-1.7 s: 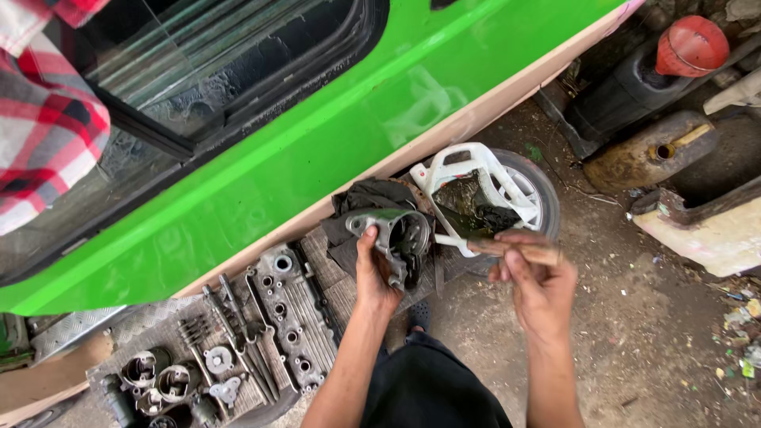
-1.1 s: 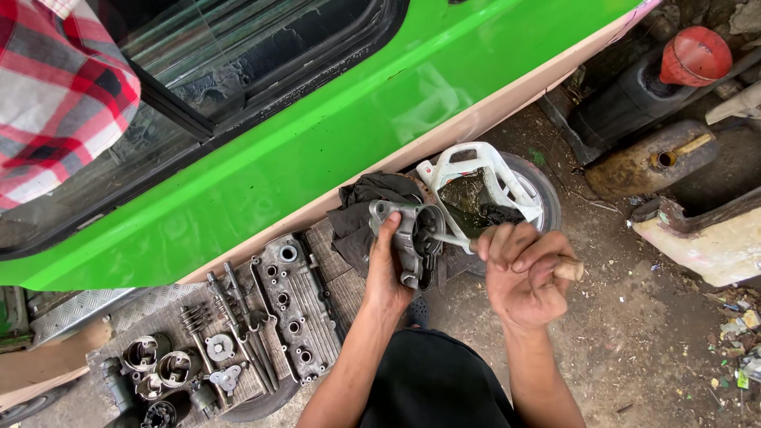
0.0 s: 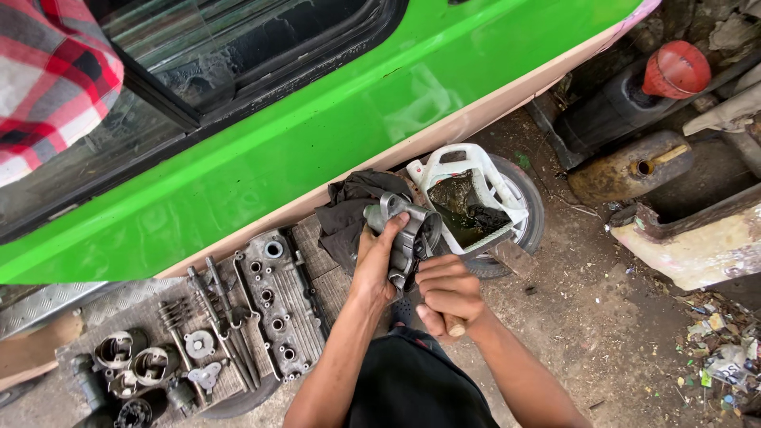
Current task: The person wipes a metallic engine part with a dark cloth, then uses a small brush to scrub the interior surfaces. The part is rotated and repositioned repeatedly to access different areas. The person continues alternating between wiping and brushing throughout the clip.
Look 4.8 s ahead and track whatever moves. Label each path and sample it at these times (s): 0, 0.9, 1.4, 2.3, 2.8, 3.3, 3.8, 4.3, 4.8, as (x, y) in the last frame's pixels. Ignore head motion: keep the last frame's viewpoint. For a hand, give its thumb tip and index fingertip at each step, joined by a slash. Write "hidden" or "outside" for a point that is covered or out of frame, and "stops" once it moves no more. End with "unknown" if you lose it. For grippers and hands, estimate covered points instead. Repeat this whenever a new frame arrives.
grey metal engine housing: (405, 237) (410, 245) (412, 237) (405, 243) (405, 246) (405, 245) (409, 258) (405, 261) (413, 243)
small wooden-handled brush: (439, 297) (455, 298) (456, 290) (457, 299) (448, 303) (458, 302) (465, 303) (448, 313) (440, 309)
left hand: (403, 215)/(398, 212) (406, 222)/(401, 216) (407, 221)/(392, 208) (401, 229)/(390, 212) (397, 229)/(385, 211) (405, 234)/(388, 212) (388, 242)/(396, 226) (387, 235)/(406, 236) (399, 225)/(405, 221)
right hand: (430, 298)/(450, 305) (436, 306)/(456, 313) (436, 300)/(460, 311) (464, 327)/(464, 325) (427, 310)/(448, 320) (453, 314)/(461, 320) (474, 324)/(474, 335) (443, 337)/(453, 345) (413, 347)/(442, 344)

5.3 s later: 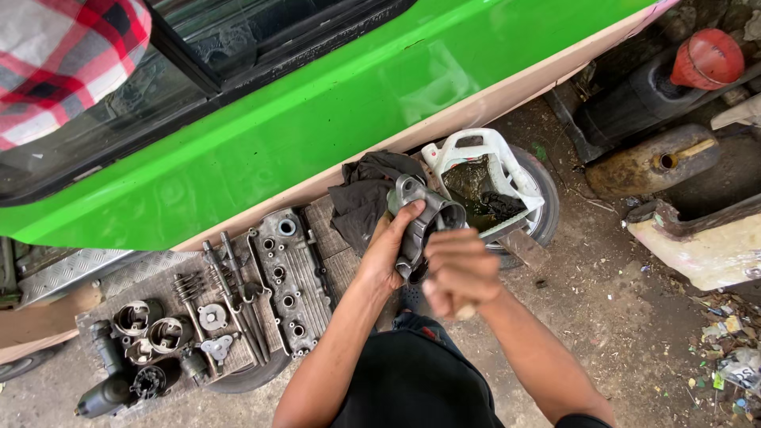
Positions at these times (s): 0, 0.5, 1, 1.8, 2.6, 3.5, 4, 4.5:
grey metal engine housing: (423, 222) (424, 223) (416, 225) (410, 226) (410, 224) (407, 215) (407, 225) (409, 237)
small wooden-handled brush: (452, 269) (468, 258) (455, 258) (450, 253) (466, 248) (465, 229) (482, 231) (482, 250)
left hand: (417, 205)/(415, 202) (415, 207)/(412, 205) (408, 209)/(398, 206) (398, 208)/(398, 199) (394, 204)/(400, 200) (369, 195)/(410, 192) (377, 205)/(400, 197) (383, 203)/(404, 210)
right hand: (438, 272)/(452, 282) (457, 267)/(463, 282) (452, 265)/(449, 273) (456, 251)/(453, 261) (467, 228)/(473, 242) (481, 242)/(470, 239) (520, 238)/(501, 242) (512, 268)/(495, 270)

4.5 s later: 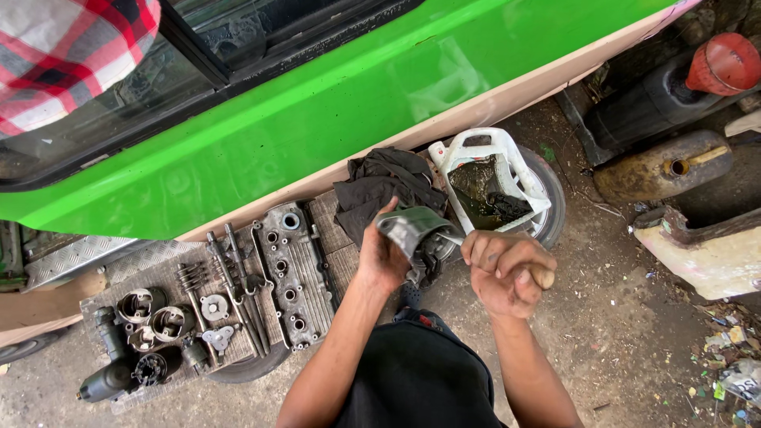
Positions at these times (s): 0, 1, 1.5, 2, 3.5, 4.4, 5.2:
grey metal engine housing: (416, 237) (416, 231) (406, 212) (405, 216) stops
small wooden-handled brush: (491, 254) (490, 237) (480, 230) (470, 244) (466, 257) (485, 255) (488, 236)
left hand: (392, 202)/(413, 209) (391, 204)/(412, 212) (371, 207)/(403, 202) (378, 209)/(399, 202) (382, 208)/(396, 207) (375, 215)/(396, 208) (375, 215)/(402, 212)
right hand: (522, 274)/(503, 274) (526, 232)/(509, 245) (518, 222)/(498, 234) (484, 265)/(478, 268) (478, 261)/(473, 268) (496, 261)/(489, 268) (522, 226)/(506, 246)

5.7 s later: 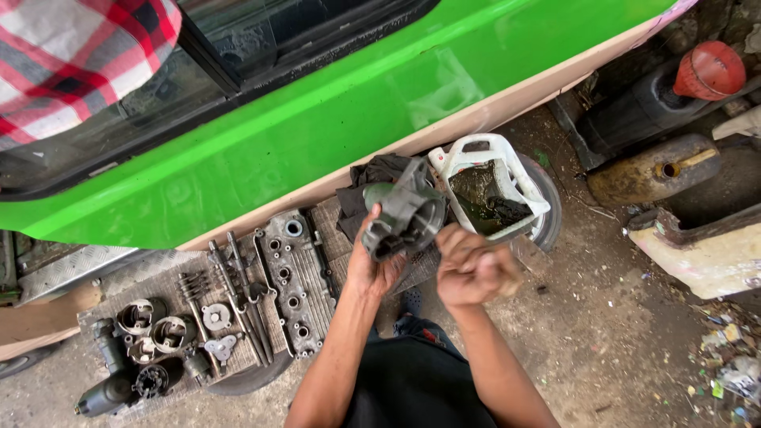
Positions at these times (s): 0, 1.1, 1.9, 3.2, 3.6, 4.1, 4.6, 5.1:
grey metal engine housing: (403, 213) (410, 216) (414, 211) (406, 222) (395, 220) (396, 229) (411, 227) (413, 221)
small wooden-handled brush: (470, 258) (475, 233) (461, 255) (497, 229) (505, 238) (462, 278) (459, 247) (448, 235)
left hand: (374, 207)/(397, 203) (379, 208)/(407, 205) (384, 201)/(406, 201) (377, 230)/(402, 204) (365, 221)/(398, 207) (365, 210)/(399, 202) (384, 218)/(410, 216) (385, 208)/(414, 212)
right hand: (497, 246)/(484, 258) (504, 217)/(494, 238) (469, 251)/(461, 265) (557, 226)/(544, 227) (566, 234)/(549, 239) (470, 299)/(465, 310) (469, 232)/(462, 265) (445, 224)/(438, 252)

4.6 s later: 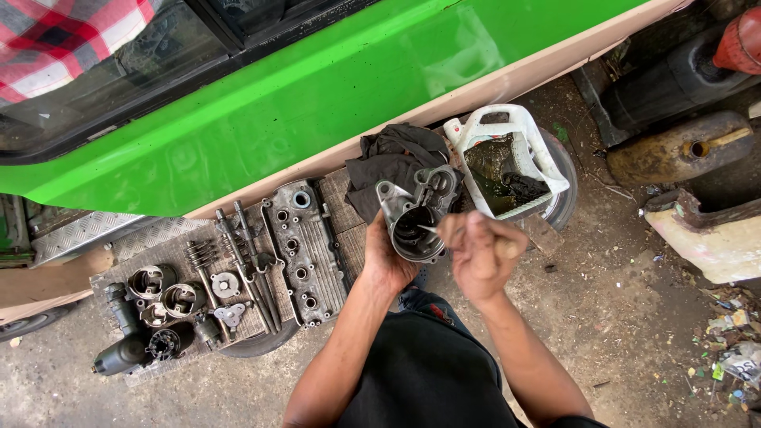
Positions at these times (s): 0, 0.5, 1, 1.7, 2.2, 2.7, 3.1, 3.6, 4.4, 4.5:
grey metal engine housing: (417, 214) (420, 207) (411, 193) (410, 193) (407, 190) (406, 192) (403, 195) (406, 197) (379, 198) (378, 200)
small wooden-handled brush: (467, 239) (457, 226) (440, 227) (446, 214) (450, 216) (450, 218) (449, 216) (437, 229) (468, 213) (472, 206)
left hand: (390, 203)/(417, 202) (392, 192)/(421, 198) (377, 186)/(410, 186) (369, 187)/(405, 186) (367, 179)/(402, 179) (367, 179)/(399, 179) (365, 178)/(397, 180) (368, 180)/(399, 183) (346, 194)/(386, 185) (344, 198)/(387, 188)
right hand: (479, 224)/(469, 258) (455, 215)/(445, 243) (448, 212)/(438, 241) (461, 198)/(446, 228) (464, 200)/(449, 231) (465, 206)/(451, 234) (468, 200)/(447, 229) (448, 200)/(431, 230) (528, 199)/(509, 215) (548, 201)/(518, 207)

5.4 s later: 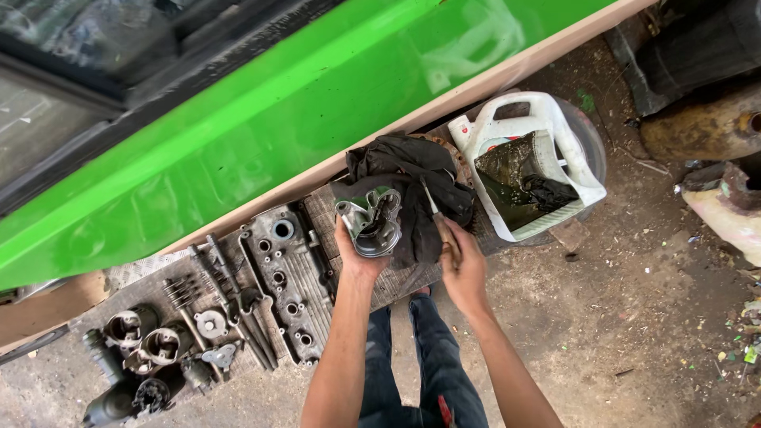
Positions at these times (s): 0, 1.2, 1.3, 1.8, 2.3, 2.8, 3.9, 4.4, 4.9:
grey metal engine housing: (371, 221) (372, 211) (369, 206) (372, 210) (367, 209) (371, 178) (384, 189) (412, 240) (414, 249)
small wooden-handled brush: (441, 222) (442, 231) (448, 239) (441, 242) (465, 261) (432, 248) (463, 256) (447, 300) (440, 303)
left hand: (339, 208)/(370, 200) (340, 211)/(369, 194) (338, 210)/(366, 194) (340, 213)/(363, 198) (332, 211)/(360, 193) (340, 179)/(375, 168) (350, 186)/(383, 173) (373, 226)/(405, 222) (365, 229)/(400, 231)
right hand: (443, 253)/(447, 220) (453, 235)/(446, 242) (461, 250)/(457, 259) (448, 256)/(447, 241) (473, 278)/(473, 258) (448, 260)/(440, 246) (481, 274)/(475, 261) (457, 323)/(452, 291) (440, 321)/(432, 304)

